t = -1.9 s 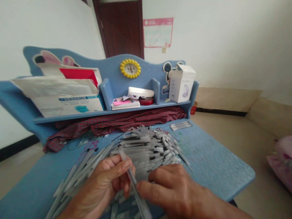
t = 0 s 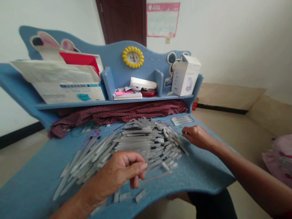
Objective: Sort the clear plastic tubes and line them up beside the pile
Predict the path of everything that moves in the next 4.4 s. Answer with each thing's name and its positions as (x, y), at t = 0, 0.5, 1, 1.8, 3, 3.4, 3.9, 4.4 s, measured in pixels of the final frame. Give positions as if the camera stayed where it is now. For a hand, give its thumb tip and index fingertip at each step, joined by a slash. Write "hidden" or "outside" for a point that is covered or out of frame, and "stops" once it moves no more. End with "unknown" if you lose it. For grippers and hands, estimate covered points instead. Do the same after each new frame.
clear plastic pen tube: (156, 178) (156, 178) (156, 178) (156, 178) (156, 178) (156, 178) (163, 164) (159, 166)
left hand: (149, 165)/(144, 176) (151, 170)/(146, 178) (143, 210)/(139, 213) (138, 202)/(135, 209) (135, 163)/(131, 169) (137, 164)/(134, 169) (138, 168)/(138, 168) (143, 174)/(143, 175)
right hand: (185, 135)/(185, 136) (188, 165)/(188, 168) (180, 179)/(185, 187) (171, 182)/(169, 184) (171, 177)/(173, 182) (173, 180)/(175, 185) (182, 166)/(180, 165) (182, 164)/(180, 169)

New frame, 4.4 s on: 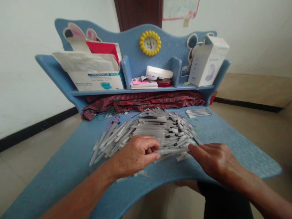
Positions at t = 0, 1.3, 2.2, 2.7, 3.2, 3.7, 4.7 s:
clear plastic pen tube: (174, 150) (178, 165) (158, 131) (147, 125) (147, 125) (150, 133) (145, 131)
thin black pen refill: hidden hidden hidden hidden (178, 115) (182, 122) hidden
left hand: (158, 155)/(158, 157) (164, 163)/(160, 163) (154, 142)/(152, 143) (145, 133)/(144, 133) (143, 133)/(143, 133) (145, 140)/(146, 139) (146, 136)/(148, 136)
right hand: (196, 152)/(194, 157) (196, 174)/(192, 178) (171, 123)/(170, 125) (175, 121)/(174, 126) (196, 116)/(194, 121) (198, 120)/(198, 127) (161, 122)/(162, 123)

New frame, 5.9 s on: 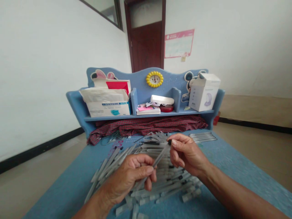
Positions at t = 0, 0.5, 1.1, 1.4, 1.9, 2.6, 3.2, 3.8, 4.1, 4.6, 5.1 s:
clear plastic pen tube: (154, 165) (155, 168) (161, 168) (163, 168) (165, 164) (167, 165) (167, 166) (168, 155) (166, 161) (206, 134) (204, 136)
small black pen tip: (170, 142) (171, 143) (176, 151) (177, 153) (176, 147) hidden hidden hidden hidden hidden hidden
left hand: (154, 170)/(156, 171) (156, 171)/(159, 174) (159, 174)/(158, 176) stops
right hand: (172, 142)/(169, 142) (173, 142)/(170, 143) (177, 153)/(178, 155) (177, 152)/(181, 156) (177, 148)/(178, 153) (175, 151)/(181, 158) (174, 154)/(183, 160) (169, 147)/(176, 154) (167, 161)/(169, 161) (211, 138)/(213, 141) (215, 139)/(213, 142)

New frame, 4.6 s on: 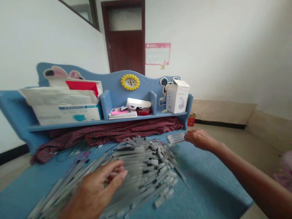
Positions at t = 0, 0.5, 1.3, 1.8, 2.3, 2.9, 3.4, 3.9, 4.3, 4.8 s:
left hand: (124, 172)/(123, 165) (124, 176)/(125, 170) (117, 172)/(121, 170) (120, 173)/(123, 172) (117, 175)/(122, 176) (116, 175)/(120, 176) (123, 190)/(126, 181) (115, 177)/(120, 177) (112, 172)/(117, 171) (106, 167)/(111, 166)
right hand: (184, 139)/(185, 142) (188, 140)/(187, 143) (164, 169)/(167, 174) (161, 188)/(166, 194) (143, 199)/(146, 197) (139, 192)/(140, 190) (140, 187)/(140, 191) (145, 155)/(145, 154) (149, 151)/(149, 154) (153, 144)/(156, 151)

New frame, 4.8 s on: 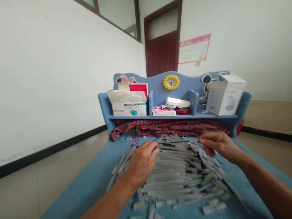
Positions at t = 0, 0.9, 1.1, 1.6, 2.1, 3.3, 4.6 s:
clear plastic pen tube: hidden (158, 158) (164, 160) (162, 170) (164, 174) (166, 166) (168, 168)
thin black pen refill: (186, 142) (185, 151) (181, 157) hidden hidden hidden hidden
left hand: (157, 149)/(160, 150) (169, 160)/(170, 163) (173, 162)/(173, 162) (176, 157)/(173, 152) (179, 161)/(177, 156) (178, 167)/(179, 168) (180, 171)/(180, 171)
right hand: (199, 141)/(201, 148) (196, 146)/(199, 155) (188, 154)/(191, 161) (200, 151)/(198, 155) (220, 170)/(216, 173) (200, 164)/(196, 166) (202, 166)/(199, 168)

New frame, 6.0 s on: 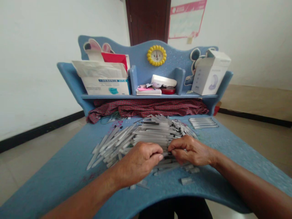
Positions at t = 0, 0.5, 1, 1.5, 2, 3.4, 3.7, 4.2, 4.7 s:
clear plastic pen tube: (164, 153) (164, 155) (166, 155) (165, 153) (164, 150) (167, 145) (169, 144) (173, 153) (212, 177)
small black pen tip: (169, 151) (168, 154) (170, 153) (168, 151) (169, 149) (175, 141) (176, 141) hidden hidden
left hand: (162, 156)/(163, 165) (161, 158)/(164, 165) (162, 159)/(165, 162) (162, 157)/(164, 159) (160, 156)/(162, 159) (160, 151)/(162, 151) (161, 151)/(162, 153) (167, 159)/(167, 160) (179, 186)/(183, 190)
right hand: (174, 154)/(172, 160) (172, 158)/(175, 163) (170, 156)/(182, 163) (170, 152)/(178, 159) (169, 153)/(173, 155) (175, 143)/(184, 154) (175, 141)/(183, 151) (180, 155)/(180, 156) (247, 183)/(249, 191)

